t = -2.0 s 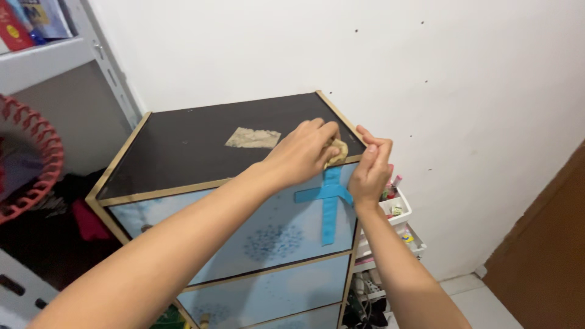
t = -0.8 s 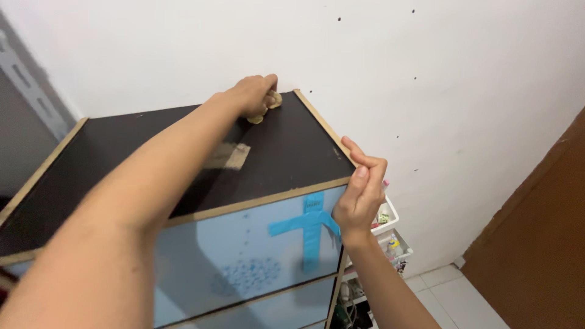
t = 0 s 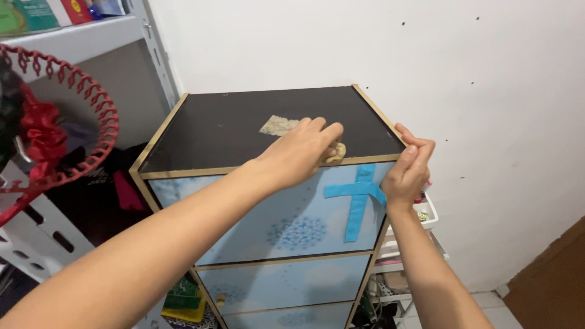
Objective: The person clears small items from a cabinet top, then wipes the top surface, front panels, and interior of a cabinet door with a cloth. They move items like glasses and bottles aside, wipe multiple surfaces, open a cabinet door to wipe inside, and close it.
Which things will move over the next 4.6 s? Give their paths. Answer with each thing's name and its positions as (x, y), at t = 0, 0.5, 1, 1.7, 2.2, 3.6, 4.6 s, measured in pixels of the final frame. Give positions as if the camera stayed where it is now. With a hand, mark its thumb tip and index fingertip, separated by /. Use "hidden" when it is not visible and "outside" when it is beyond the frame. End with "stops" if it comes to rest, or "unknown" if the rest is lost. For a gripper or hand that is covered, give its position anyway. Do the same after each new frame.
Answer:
yellow cleaning cloth: (335, 153) (309, 109) (304, 89) (284, 135) (273, 145) (257, 120) (184, 185)
left hand: (332, 152)/(335, 138) (311, 107)/(311, 96) (307, 85)/(308, 76) (285, 134)/(282, 124) (277, 139)/(269, 127) (257, 118)/(254, 109) (178, 162)/(173, 153)

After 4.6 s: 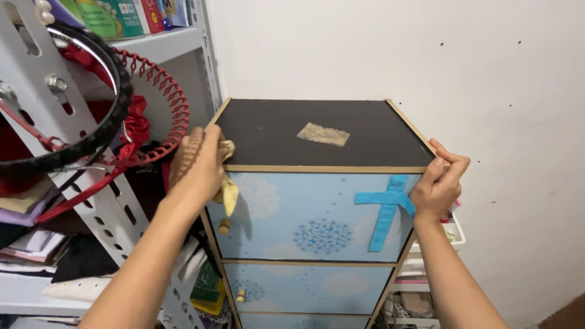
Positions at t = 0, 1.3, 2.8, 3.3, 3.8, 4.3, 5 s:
yellow cleaning cloth: (225, 174) (356, 209) (261, 197) (189, 197) (183, 205) (182, 213) (157, 183)
left hand: (221, 153)/(219, 145) (282, 237)/(280, 220) (221, 235)/(217, 228) (223, 234)/(221, 225) (218, 238)/(212, 230) (220, 241)/(215, 235) (218, 237)/(211, 231)
right hand: (441, 157)/(442, 154) (345, 208)/(356, 191) (274, 209)/(261, 192) (205, 205)/(186, 193) (194, 210)/(180, 202) (190, 218)/(180, 212) (168, 189)/(158, 183)

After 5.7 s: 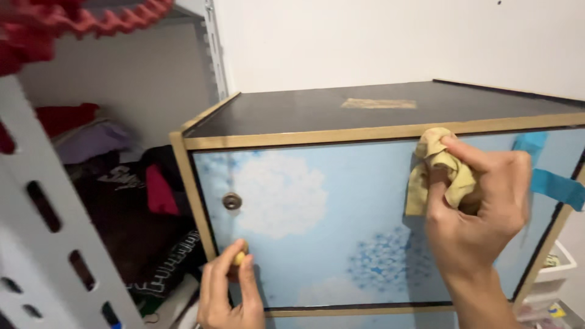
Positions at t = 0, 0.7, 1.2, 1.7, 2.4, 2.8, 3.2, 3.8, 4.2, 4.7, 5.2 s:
yellow cleaning cloth: (439, 172) (399, 186) (273, 296) (200, 296) (263, 284) (280, 220) (314, 280) (366, 311) (404, 173) (394, 291) (443, 229)
left hand: (248, 254)/(239, 241) (267, 285)/(225, 265) (285, 316)/(261, 292) (209, 299)/(161, 283) (269, 290)/(266, 278) (283, 253)/(281, 230) (314, 293)/(321, 275) (369, 302)/(376, 294) (392, 196)/(415, 172) (398, 296)/(409, 282) (437, 255)/(455, 233)
right hand: (433, 166)/(442, 146) (396, 191)/(404, 163) (276, 307)/(261, 280) (354, 277)/(313, 236) (353, 276)/(355, 246) (354, 280)/(353, 251) (356, 284)/(353, 258) (378, 311)/(375, 310) (398, 322)/(386, 310) (392, 321)/(389, 310) (475, 305)/(480, 277)

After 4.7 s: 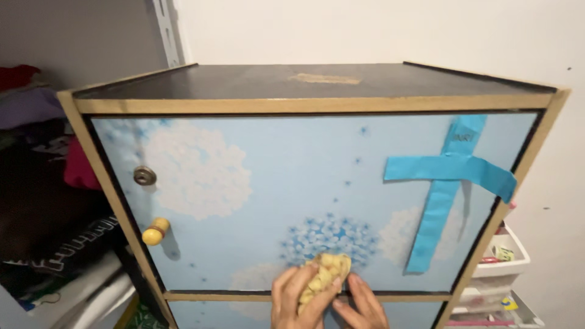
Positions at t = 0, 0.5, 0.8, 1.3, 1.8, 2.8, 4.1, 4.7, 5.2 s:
yellow cleaning cloth: (325, 278) (370, 216) (393, 294) (545, 143) (521, 240) (552, 159) (481, 299) (495, 308) (279, 308)
left hand: (332, 283)/(338, 269) (366, 243)/(376, 220) (404, 317)/(377, 268) (481, 216)/(516, 168) (476, 229)/(520, 185) (462, 230)/(500, 184) (402, 297)/(423, 259) outside/(377, 303) outside
right hand: (342, 307)/(339, 297) (399, 293)/(405, 266) (373, 315)/(404, 276) (519, 162)/(537, 130) (515, 246)/(535, 218) (539, 179)/(559, 147) (481, 302)/(498, 283) (484, 317)/(491, 299) outside/(264, 321)

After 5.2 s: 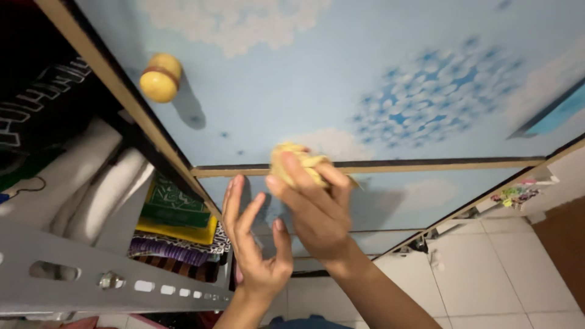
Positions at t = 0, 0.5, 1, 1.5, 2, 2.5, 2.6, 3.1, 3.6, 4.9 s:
yellow cleaning cloth: (297, 166) (439, 166) (219, 167) (327, 172) (274, 170) (342, 175) (273, 171) (515, 176) (349, 164) (386, 169)
left hand: (277, 219)/(261, 194) (253, 212)/(242, 189) (230, 224)/(189, 186) (237, 222)/(196, 186) (224, 228)/(181, 188) (258, 221)/(241, 182) (255, 225)/(246, 179) (312, 207)/(316, 176) (304, 181)/(306, 158) (327, 185)/(330, 164)
right hand: (288, 191)/(281, 181) (432, 170)/(440, 162) (221, 196)/(199, 178) (328, 179)/(330, 160) (288, 187)/(273, 172) (339, 182)/(340, 168) (266, 199)/(257, 179) (521, 179)/(525, 154) (364, 184)/(347, 164) (393, 177)/(392, 169)

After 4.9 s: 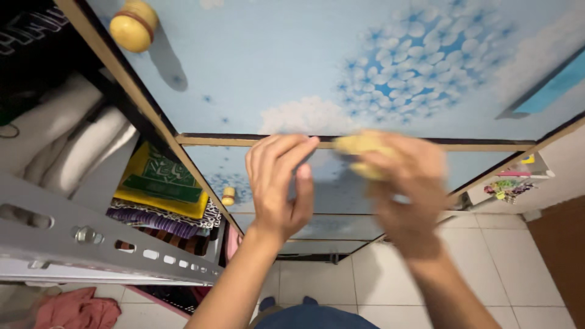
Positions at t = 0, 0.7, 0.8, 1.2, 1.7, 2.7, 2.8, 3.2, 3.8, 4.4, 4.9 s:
yellow cleaning cloth: (366, 153) (470, 166) (479, 173) (201, 145) (83, 77) outside (157, 218) (558, 164) (350, 102) (467, 111) (337, 113)
light blue cabinet door with a blue cross: (320, 27) (320, 27) (320, 27) (320, 27) outside outside outside outside stops
left hand: (304, 165)/(307, 142) (235, 185)/(224, 161) (214, 174)/(195, 151) (155, 159)/(132, 124) (143, 158)/(114, 102) (307, 328)/(362, 285) outside/(416, 303) (351, 213)/(362, 140) (287, 180)/(297, 149) (292, 165)/(317, 144) (270, 213)/(309, 179)
right hand: (372, 163)/(370, 152) (470, 171)/(463, 151) (481, 185)/(480, 161) (178, 152)/(188, 91) (64, 7)/outside (43, 326)/outside (200, 313)/(118, 261) (538, 164)/outside (362, 122)/(352, 95) (473, 137)/(468, 94) (318, 140)/(297, 104)

